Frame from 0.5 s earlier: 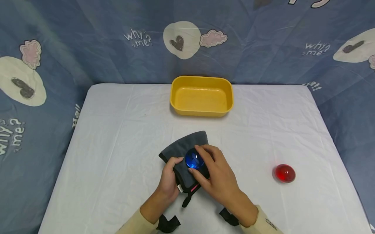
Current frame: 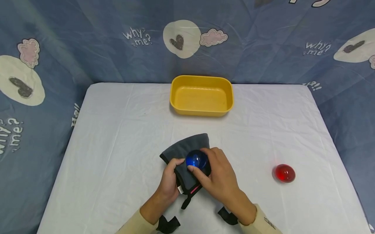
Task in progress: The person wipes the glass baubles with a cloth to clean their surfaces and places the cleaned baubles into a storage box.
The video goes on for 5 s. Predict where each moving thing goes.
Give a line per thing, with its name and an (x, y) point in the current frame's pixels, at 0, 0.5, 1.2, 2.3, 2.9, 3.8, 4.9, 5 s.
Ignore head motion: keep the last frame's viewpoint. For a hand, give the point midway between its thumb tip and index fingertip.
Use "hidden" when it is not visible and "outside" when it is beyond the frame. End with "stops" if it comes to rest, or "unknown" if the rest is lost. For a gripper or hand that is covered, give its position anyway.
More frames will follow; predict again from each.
dark gray cleaning cloth: (186, 159) (185, 158) (185, 159) (183, 155) (185, 158) (186, 156) (183, 152) (182, 152)

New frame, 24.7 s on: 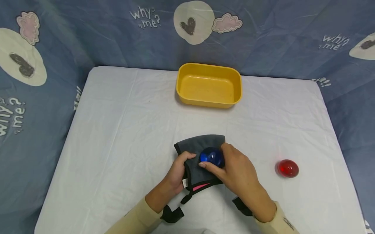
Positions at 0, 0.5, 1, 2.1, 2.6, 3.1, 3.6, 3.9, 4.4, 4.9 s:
blue glass bauble: (211, 158) (208, 157) (207, 154) (206, 152) (205, 151) (210, 149) (207, 143) (207, 144) (208, 142) (205, 141)
dark gray cleaning cloth: (198, 158) (196, 156) (195, 155) (193, 152) (193, 151) (197, 149) (194, 144) stops
left hand: (194, 154) (192, 152) (191, 150) (189, 148) (188, 146) (192, 145) (190, 139) stops
right hand: (205, 160) (200, 159) (199, 154) (200, 150) (197, 152) (205, 151) (197, 146) (198, 145) (203, 144) (198, 143)

